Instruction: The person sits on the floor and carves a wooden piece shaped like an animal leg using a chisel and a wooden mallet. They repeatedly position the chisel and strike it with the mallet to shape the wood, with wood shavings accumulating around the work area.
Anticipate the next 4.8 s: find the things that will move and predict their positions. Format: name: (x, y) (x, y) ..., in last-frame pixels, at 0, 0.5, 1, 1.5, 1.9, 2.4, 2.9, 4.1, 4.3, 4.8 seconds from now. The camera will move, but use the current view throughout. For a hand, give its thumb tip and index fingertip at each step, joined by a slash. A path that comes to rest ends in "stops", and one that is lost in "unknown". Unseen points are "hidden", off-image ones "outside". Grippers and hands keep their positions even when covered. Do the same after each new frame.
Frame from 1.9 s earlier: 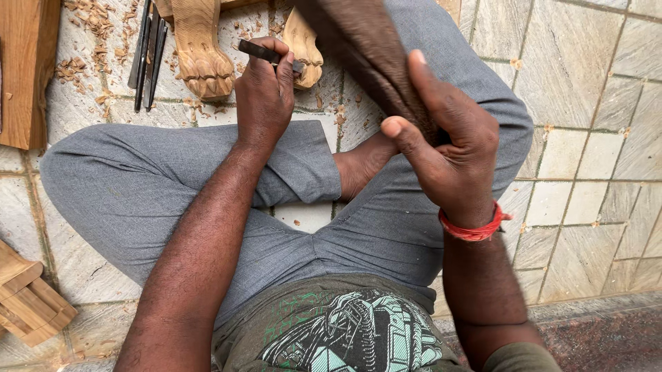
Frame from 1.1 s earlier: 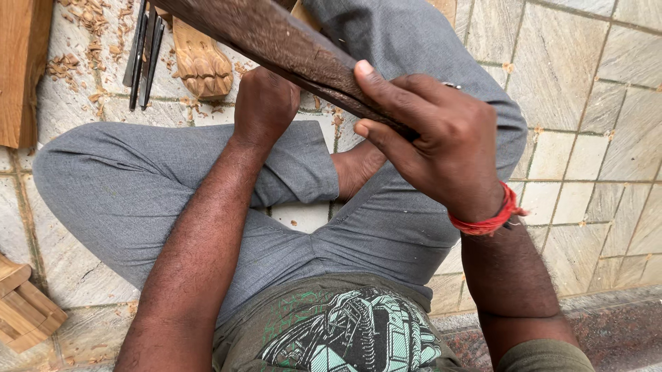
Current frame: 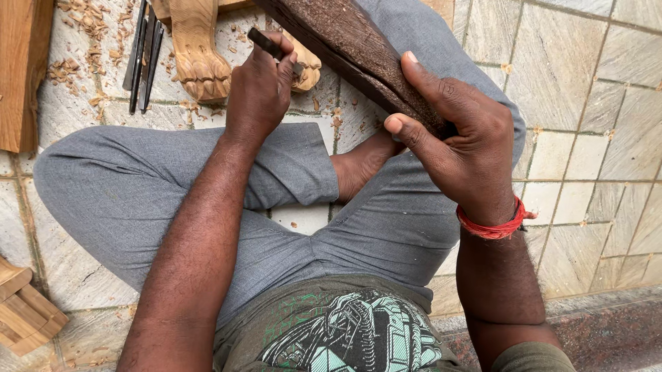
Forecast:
dark wooden mallet: (346, 46) (278, 42) (282, 42) (270, 34) (315, 38) (276, 42) (257, 42) (274, 34) (265, 43) (276, 50)
left hand: (290, 55)/(282, 45) (296, 66)/(282, 53) (301, 72)/(288, 67) (297, 73)/(288, 79) (295, 59)/(280, 36) (293, 74)/(287, 76) (293, 79)/(287, 86) (300, 74)/(286, 53) (299, 78)/(291, 80) (287, 76)/(281, 64)
right hand: (385, 126)/(411, 65) (359, 124)/(361, 64) (350, 122)/(360, 66) (352, 131)/(361, 73) (372, 133)/(393, 66) (361, 139)/(373, 76) (347, 133)/(354, 77) (365, 132)/(382, 70) (363, 138)/(379, 81) (369, 134)/(384, 76)

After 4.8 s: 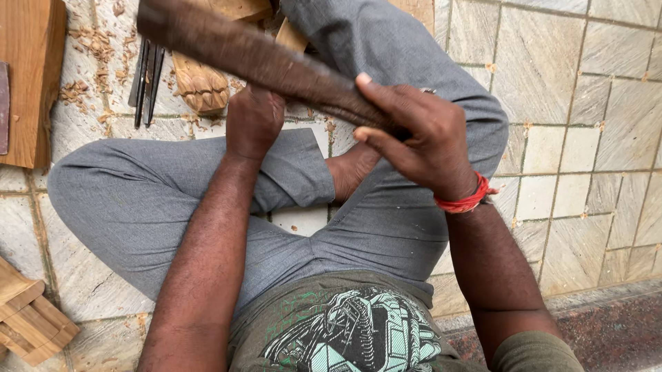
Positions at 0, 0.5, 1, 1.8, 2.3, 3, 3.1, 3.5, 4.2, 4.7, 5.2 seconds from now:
dark wooden mallet: (259, 62) (248, 65) (274, 62) (416, 16) (228, 85) (222, 92) (213, 99) (228, 96) (334, 17) (424, 0) (407, 4)
dark metal chisel: hidden hidden hidden (262, 84) hidden hidden hidden hidden hidden (219, 82) (240, 70)
left hand: (276, 88)/(269, 77) (281, 96)/(277, 95) (299, 122)/(304, 113) (280, 81)/(272, 76) (288, 102)/(281, 104) (287, 107)/(282, 88) (282, 103)/(278, 82) (284, 102)/(281, 90) (289, 126)/(288, 115) (244, 71)/(239, 67) (261, 69)/(253, 62)
right hand: (352, 134)/(360, 79) (349, 135)/(354, 77) (356, 125)/(363, 68) (411, 82)/(434, 38) (336, 130)/(330, 79) (328, 128)/(313, 81) (331, 137)/(317, 88) (335, 132)/(321, 88) (383, 96)/(405, 40) (419, 47)/(439, 11) (405, 58)/(426, 19)

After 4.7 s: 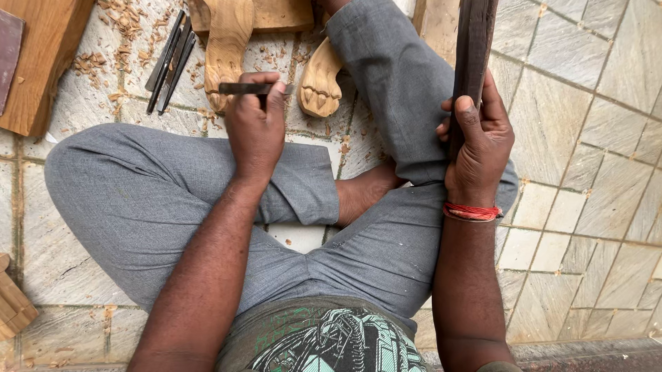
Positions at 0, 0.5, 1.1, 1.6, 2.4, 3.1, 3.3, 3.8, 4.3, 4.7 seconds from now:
dark wooden mallet: (472, 57) (454, 57) (277, 76) (289, 83) (288, 88) (573, 76) (573, 80) (547, 71) (530, 78) (508, 63)
dark metal chisel: (253, 89) (278, 82) hidden hidden hidden (255, 104) (230, 94) (246, 80) (261, 65) (281, 74)
left hand: (281, 83)/(276, 78) (298, 85)/(292, 76) (295, 99)/(292, 107) (296, 103)/(291, 102) (298, 111)/(291, 113) (276, 100)/(276, 96) (246, 96)/(256, 90) (314, 62)/(294, 58) (281, 77)/(276, 69) (299, 81)/(298, 71)
right hand: (460, 99)/(481, 68) (444, 106)/(468, 72) (374, 151)/(388, 102) (360, 148)/(365, 92) (369, 156)/(381, 102) (571, 106)/(550, 98) (572, 101)/(543, 95) (503, 119)/(508, 93) (511, 102)/(503, 89) (485, 99)/(484, 96)

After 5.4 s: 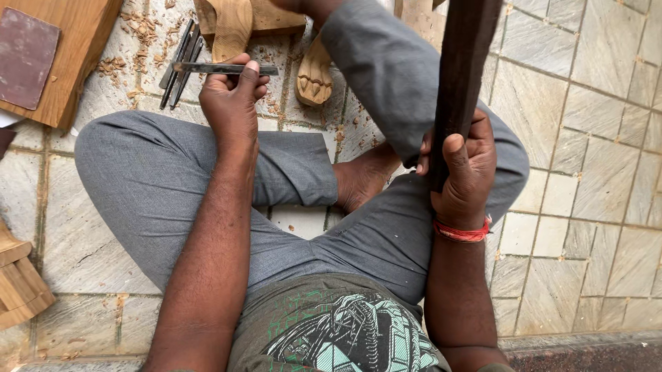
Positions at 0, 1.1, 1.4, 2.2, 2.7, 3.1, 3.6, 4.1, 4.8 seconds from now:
dark wooden mallet: (462, 67) (465, 75) (461, 81) (321, 77) (306, 72) (296, 70) (337, 72) (447, 66) (430, 70)
dark metal chisel: (227, 69) (211, 85) (275, 87) hidden hidden hidden (288, 88) (284, 80) (288, 104)
left hand: (252, 66)/(248, 61) (241, 84)/(233, 76) (296, 87)/(292, 82) (300, 104)/(297, 97) (299, 103)/(294, 103) (300, 105)/(295, 103) (297, 90)/(289, 98) (302, 88)/(299, 82) (311, 102)/(303, 101)
right hand: (455, 137)/(451, 117) (453, 119)/(457, 110) (452, 118)/(457, 104) (375, 135)/(389, 85) (362, 126)/(372, 74) (359, 130)/(368, 80) (384, 128)/(400, 81) (442, 88)/(452, 60) (427, 86)/(438, 60)

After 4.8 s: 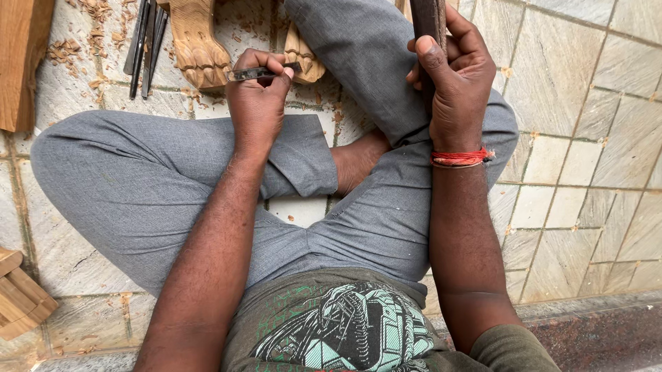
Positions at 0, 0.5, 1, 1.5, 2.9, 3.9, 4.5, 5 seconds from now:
dark wooden mallet: (428, 23) (420, 26) (419, 34) (393, 43) (338, 43) (338, 37) (334, 39) (310, 34)
dark metal chisel: (264, 71) (261, 64) (272, 57) (280, 43) (290, 38) (291, 35) (298, 41) (294, 53)
left hand: (290, 68)/(281, 67) (285, 65)/(284, 60) (294, 63)/(290, 54) (298, 53)/(292, 40) (305, 58)/(297, 41) (306, 57)/(301, 42) (306, 62)/(302, 50) (305, 61)/(291, 43)
right hand: (423, 44)/(438, 10) (411, 47)/(429, 12) (412, 49)/(425, 18) (389, 78)/(400, 27) (358, 81)/(359, 28) (360, 77)/(361, 24) (354, 81)/(355, 22) (361, 98)/(360, 41)

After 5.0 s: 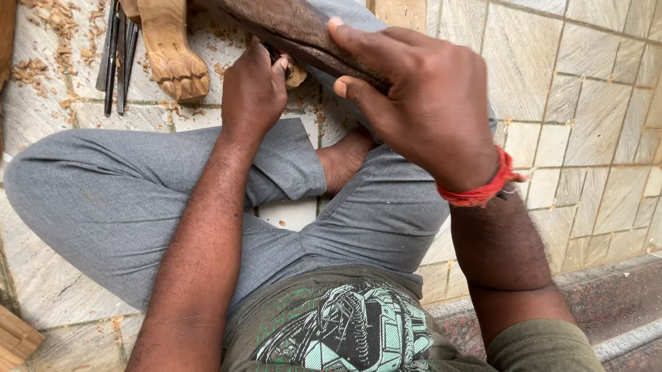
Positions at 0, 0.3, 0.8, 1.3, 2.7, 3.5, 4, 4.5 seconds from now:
dark wooden mallet: (290, 29) (287, 30) (284, 30) (261, 27) (272, 23) (319, 24) (340, 14) (428, 31)
left hand: (284, 60)/(269, 43) (285, 61)/(272, 39) (284, 60)/(273, 54) (282, 69)/(276, 58) (282, 77)/(276, 70) (288, 63)/(283, 50) (286, 66)/(287, 61) (286, 58)/(282, 49)
right hand: (345, 89)/(340, 32) (337, 89)/(335, 32) (335, 92)/(340, 32) (338, 98)/(331, 42) (346, 106)/(352, 52) (370, 99)/(385, 44) (384, 92)/(403, 37) (435, 66)/(443, 31)

